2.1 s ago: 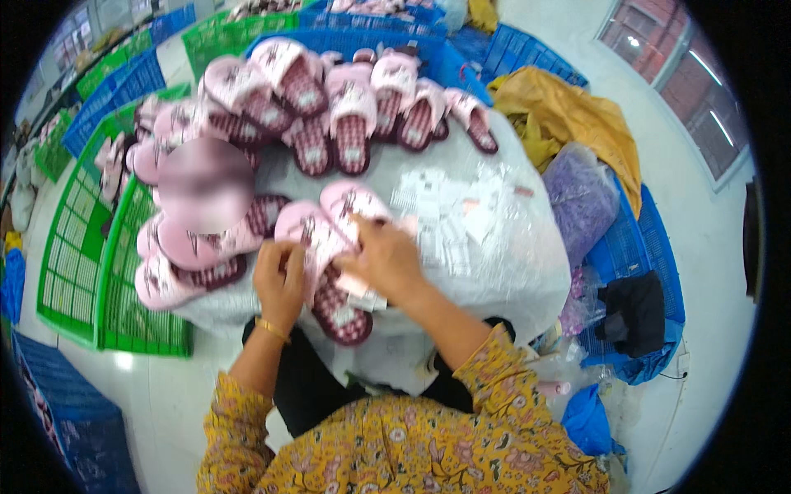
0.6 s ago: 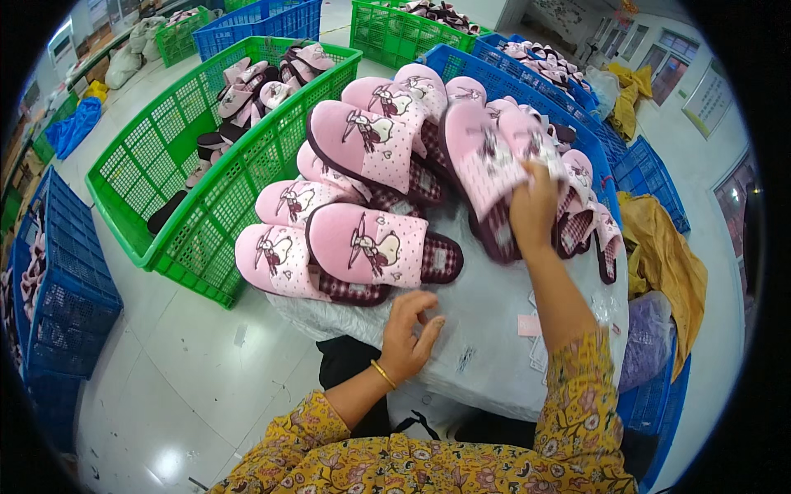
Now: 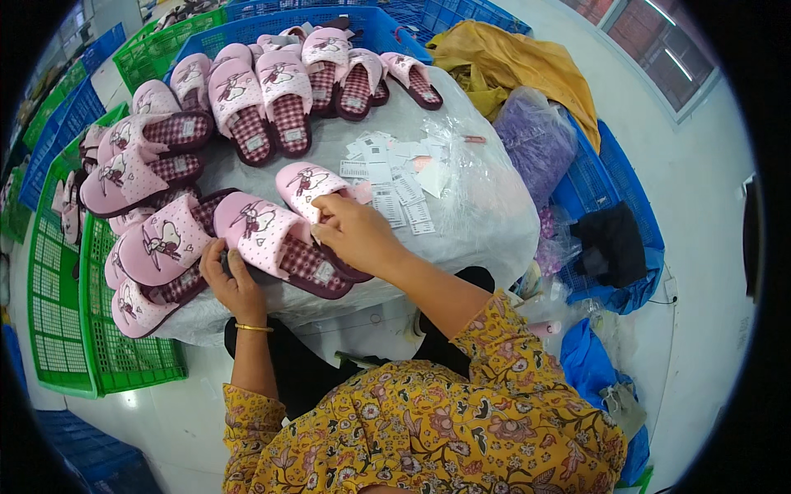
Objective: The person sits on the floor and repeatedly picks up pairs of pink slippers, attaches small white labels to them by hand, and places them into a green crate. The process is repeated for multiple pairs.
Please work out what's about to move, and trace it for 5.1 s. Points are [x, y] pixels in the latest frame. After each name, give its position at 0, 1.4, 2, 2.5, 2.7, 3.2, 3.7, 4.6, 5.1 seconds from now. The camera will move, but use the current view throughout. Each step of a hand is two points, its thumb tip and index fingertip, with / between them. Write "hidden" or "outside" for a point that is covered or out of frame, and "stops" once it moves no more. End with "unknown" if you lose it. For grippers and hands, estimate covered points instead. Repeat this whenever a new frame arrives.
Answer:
pink card tag: [358, 194] [355, 190] [361, 178] [391, 204] [412, 226] [457, 184] [470, 195] [485, 223] [482, 236]
thin tag string: hidden hidden hidden hidden hidden hidden hidden [477, 302] [484, 316]
left hand: [231, 254]/[222, 242] [221, 257]/[216, 247] [233, 256]/[222, 244] [364, 210]/[360, 199] [390, 214]/[389, 218] [438, 178]/[435, 177] [455, 188]/[452, 188] [458, 218]/[457, 215] [455, 232]/[455, 227]
right hand: [312, 234]/[314, 200] [359, 203]/[353, 184] [356, 185]/[359, 176] [379, 205]/[386, 202] [399, 229]/[405, 233] [457, 253]/[459, 242] [448, 253]/[449, 249] [488, 245]/[483, 234] [485, 253]/[478, 245]

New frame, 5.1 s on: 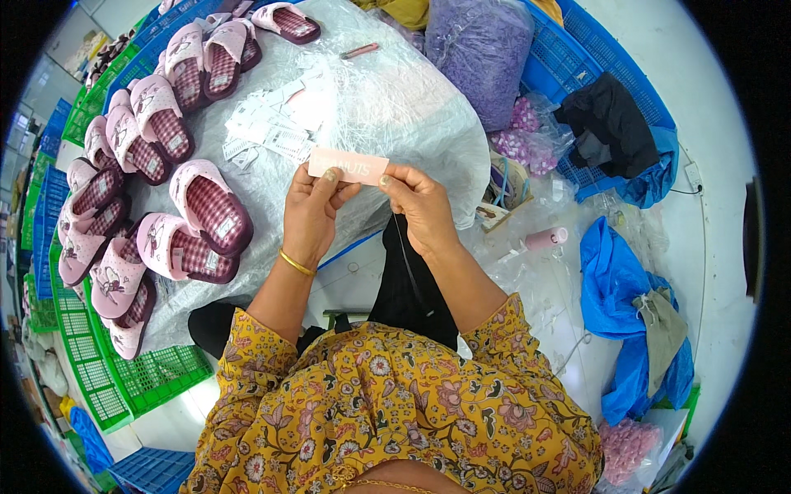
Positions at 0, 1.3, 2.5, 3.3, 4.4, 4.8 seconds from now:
pink card tag: [349, 167] [369, 268] hidden hidden hidden hidden
long white printed label: hidden [288, 147] [289, 160] [309, 252] [298, 256] [305, 263]
thin tag string: [407, 259] [352, 229] hidden hidden hidden hidden
left hand: [331, 170]/[334, 163] [338, 230]/[336, 227] [276, 163]/[283, 148] [291, 233]/[295, 216] [293, 237]/[296, 227] [299, 237]/[302, 231]
right hand: [383, 181]/[377, 173] [360, 231]/[361, 218] [371, 209]/[369, 204] [326, 217]/[327, 215] [321, 233]/[320, 222] [315, 227]/[318, 218]

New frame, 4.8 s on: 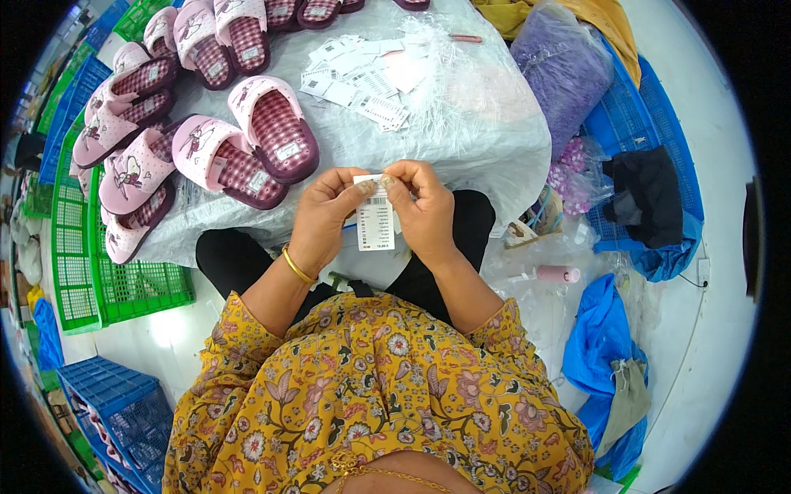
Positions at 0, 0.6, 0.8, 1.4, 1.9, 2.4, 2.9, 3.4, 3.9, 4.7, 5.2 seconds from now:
long white printed label: [374, 214] [364, 209] [373, 192] [374, 234] [373, 225] [402, 220] [422, 213] stops
left hand: [365, 187]/[369, 182] [361, 191]/[365, 188] [362, 197]/[364, 189] [374, 212]/[373, 209] [366, 204]/[361, 201] [324, 83]/[326, 74] [322, 52]/[320, 46] [361, 64]/[361, 49] [355, 62]/[347, 59] [308, 71]/[297, 67] [322, 72]/[304, 71]
right hand: [387, 183]/[391, 174] [378, 197]/[382, 175] [378, 198]/[382, 180] [384, 218]/[386, 211] [376, 219]/[380, 211] [392, 205]/[395, 202] [413, 207]/[413, 204] [417, 207]/[416, 206] [426, 206]/[423, 204] [433, 204]/[430, 203] [427, 201]/[426, 200]

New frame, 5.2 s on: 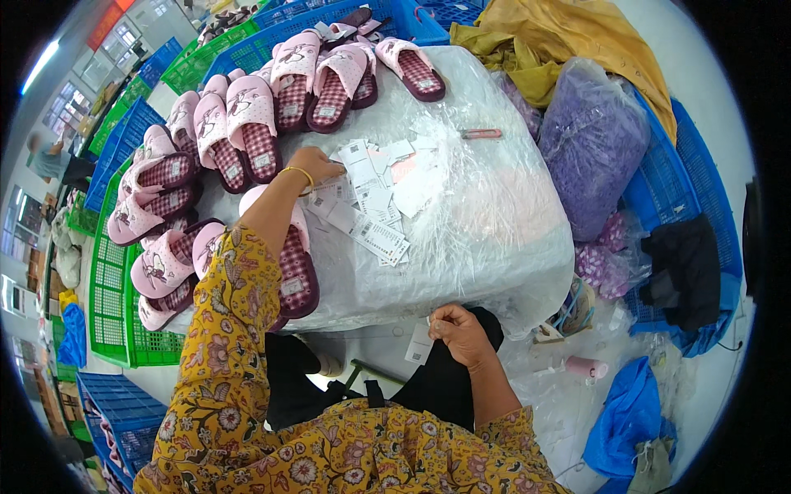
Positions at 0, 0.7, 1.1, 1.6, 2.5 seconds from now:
left hand: [339, 174]/[323, 171] [301, 161]/[295, 154] [314, 246]/[313, 244] [339, 274]/[344, 270] [342, 201]/[339, 190]

